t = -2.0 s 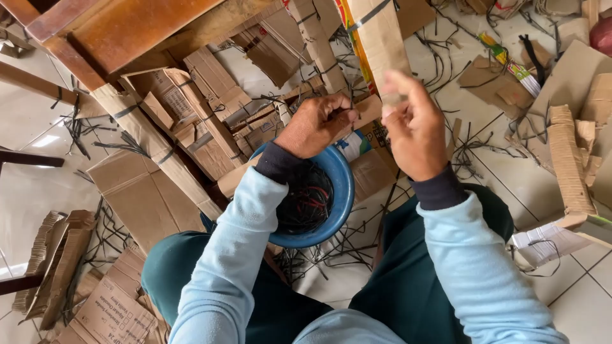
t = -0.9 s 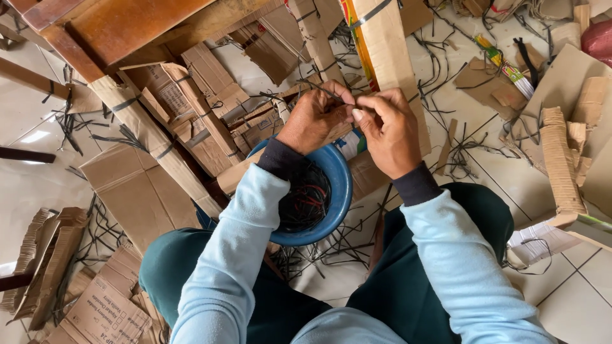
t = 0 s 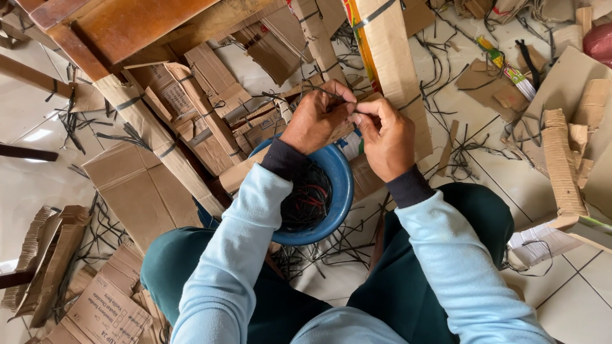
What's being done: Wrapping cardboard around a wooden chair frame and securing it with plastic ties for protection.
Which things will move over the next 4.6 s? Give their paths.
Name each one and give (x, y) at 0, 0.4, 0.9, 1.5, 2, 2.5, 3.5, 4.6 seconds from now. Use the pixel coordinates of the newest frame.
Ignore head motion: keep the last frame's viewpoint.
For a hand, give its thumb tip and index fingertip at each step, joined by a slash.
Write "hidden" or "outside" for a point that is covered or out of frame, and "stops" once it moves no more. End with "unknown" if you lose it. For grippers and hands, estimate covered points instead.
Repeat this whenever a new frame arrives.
black plastic tie: (346, 105) (351, 106) (353, 112) (356, 115) (359, 118) (358, 116) (348, 116) (356, 118)
left hand: (352, 105)/(354, 100) (349, 107)/(350, 87) (346, 118)/(342, 77) (350, 113)/(354, 114) (354, 115)/(355, 115) (353, 115)/(354, 116) (333, 107)/(335, 106) (297, 148)/(292, 129)
right hand: (356, 112)/(358, 107) (357, 113)/(359, 111) (360, 113)/(359, 112) (367, 112)/(361, 117) (367, 110)/(364, 113) (366, 111)/(364, 113) (357, 130)/(359, 135) (327, 166)/(327, 160)

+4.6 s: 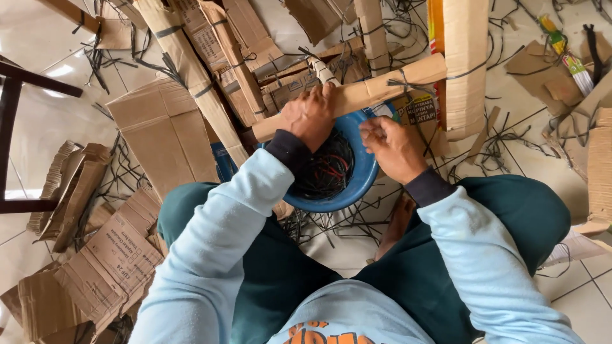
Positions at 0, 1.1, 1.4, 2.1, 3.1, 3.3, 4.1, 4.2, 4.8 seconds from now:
folded cardboard strip: (352, 97) (337, 101) (333, 101) (331, 97) (325, 97) (323, 98) (318, 98) (322, 98) (337, 99)
left hand: (330, 112)/(329, 89) (311, 103)/(300, 113) (309, 98)/(288, 116) (310, 97)/(293, 120) (298, 107)/(293, 108) (300, 107)/(294, 109) (301, 107)/(291, 112) (301, 106)/(292, 109) (291, 94)/(286, 111)
right hand: (361, 133)/(361, 127) (330, 106)/(321, 117) (328, 105)/(321, 115) (315, 106)/(310, 108) (297, 145)/(292, 139) (291, 164)/(287, 164) (310, 134)/(309, 125) (307, 124)/(306, 121) (295, 126)/(303, 126)

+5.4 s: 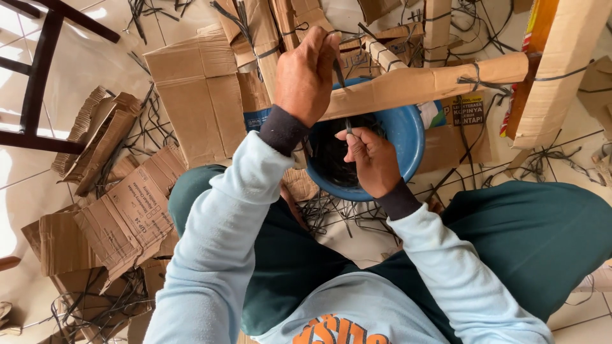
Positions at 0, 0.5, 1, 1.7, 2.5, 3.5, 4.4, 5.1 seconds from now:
black plastic tie: (343, 96) (364, 94) (387, 72) (354, 70) (363, 95) (348, 96) (335, 109) (330, 103)
left hand: (335, 39)/(325, 59) (368, 74)/(349, 94) (365, 98)/(374, 77) (337, 89)/(338, 94) (342, 102)/(364, 96) (343, 95)/(346, 92) (346, 85)/(339, 80) (314, 58)/(303, 69)
right hand: (352, 135)/(339, 138) (349, 109)/(355, 78) (371, 73)/(359, 83) (350, 113)/(353, 84) (367, 80)/(367, 50) (342, 113)/(340, 125) (349, 98)/(339, 98) (339, 141)/(347, 150)

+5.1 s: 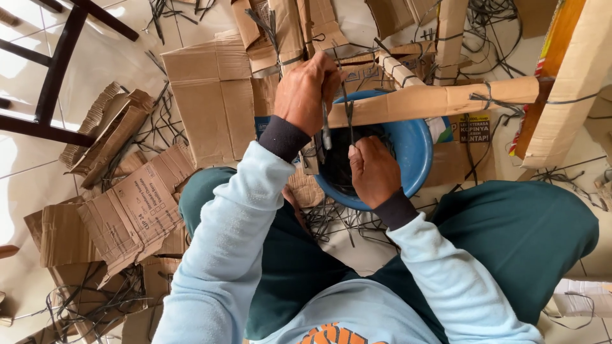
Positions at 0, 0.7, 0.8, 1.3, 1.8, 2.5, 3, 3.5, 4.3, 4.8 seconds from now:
black plastic tie: (348, 113) (350, 115) (351, 115) (353, 105) (357, 90) (364, 104) (353, 116) (352, 113) (349, 128) (347, 115)
left hand: (338, 69)/(326, 79) (364, 47)/(356, 59) (365, 45)/(362, 54) (366, 61)/(353, 61) (356, 88)/(365, 81) (350, 100)/(358, 98) (359, 80)/(362, 87) (351, 69)/(358, 76) (341, 137)/(346, 134) (355, 127)/(359, 135)
right hand: (353, 150)/(360, 159) (363, 135)/(356, 152) (364, 136)/(357, 155) (368, 133)/(355, 152) (366, 138)/(354, 155) (372, 135)/(362, 150) (369, 136)/(356, 155) (360, 139)/(352, 150) (376, 131)/(369, 153) (361, 138)/(362, 158)

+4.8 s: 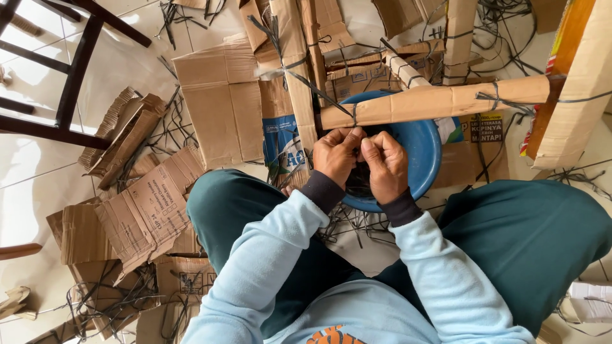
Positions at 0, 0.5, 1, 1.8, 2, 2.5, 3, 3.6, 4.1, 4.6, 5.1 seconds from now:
black plastic tie: (352, 117) (345, 133) (355, 128) (352, 122) stops
left hand: (360, 128)/(365, 135) (351, 134)/(357, 140) (346, 133)/(344, 135) (345, 138)/(346, 138) (346, 138)/(342, 137) (346, 141)/(333, 131) (346, 144)/(340, 131) (344, 146)/(339, 132) (343, 143)/(336, 131) (344, 143)/(336, 132) (347, 144)/(342, 137)
right hand: (366, 139)/(367, 159) (341, 111)/(336, 124) (367, 143)/(359, 137) (367, 146)/(347, 132) (363, 143)/(349, 128) (354, 133)/(355, 127) (360, 139)/(355, 131) (359, 138)/(354, 131) (356, 139)/(354, 132) (360, 140)/(359, 135) (373, 129)/(374, 135)

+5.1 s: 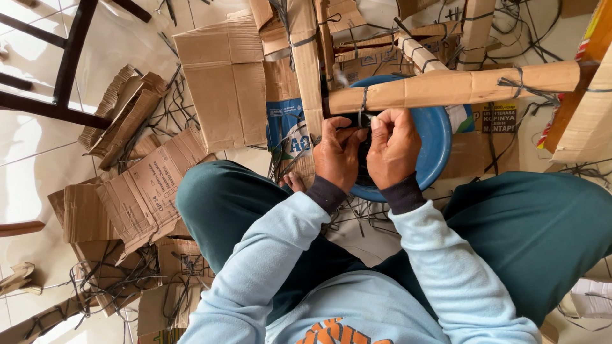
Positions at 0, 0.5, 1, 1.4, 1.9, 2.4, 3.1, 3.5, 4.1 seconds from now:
black plastic tie: (362, 109) (367, 106) (363, 108) (367, 115) (368, 74) stops
left hand: (354, 131)/(348, 123) (353, 136)/(360, 130) (352, 132)/(356, 127) (357, 142)/(363, 134) (378, 141)/(360, 146) (413, 86)/(419, 74) (403, 90)/(422, 67) (399, 92)/(415, 80) (413, 84)/(417, 83)
right hand: (382, 116)/(383, 123) (392, 85)/(387, 82) (373, 88)/(369, 103) (365, 64)/(359, 85) (409, 79)/(403, 63) (471, 82)/(464, 74) (462, 73)/(458, 68) (459, 73)/(459, 75) (458, 73)/(457, 74)

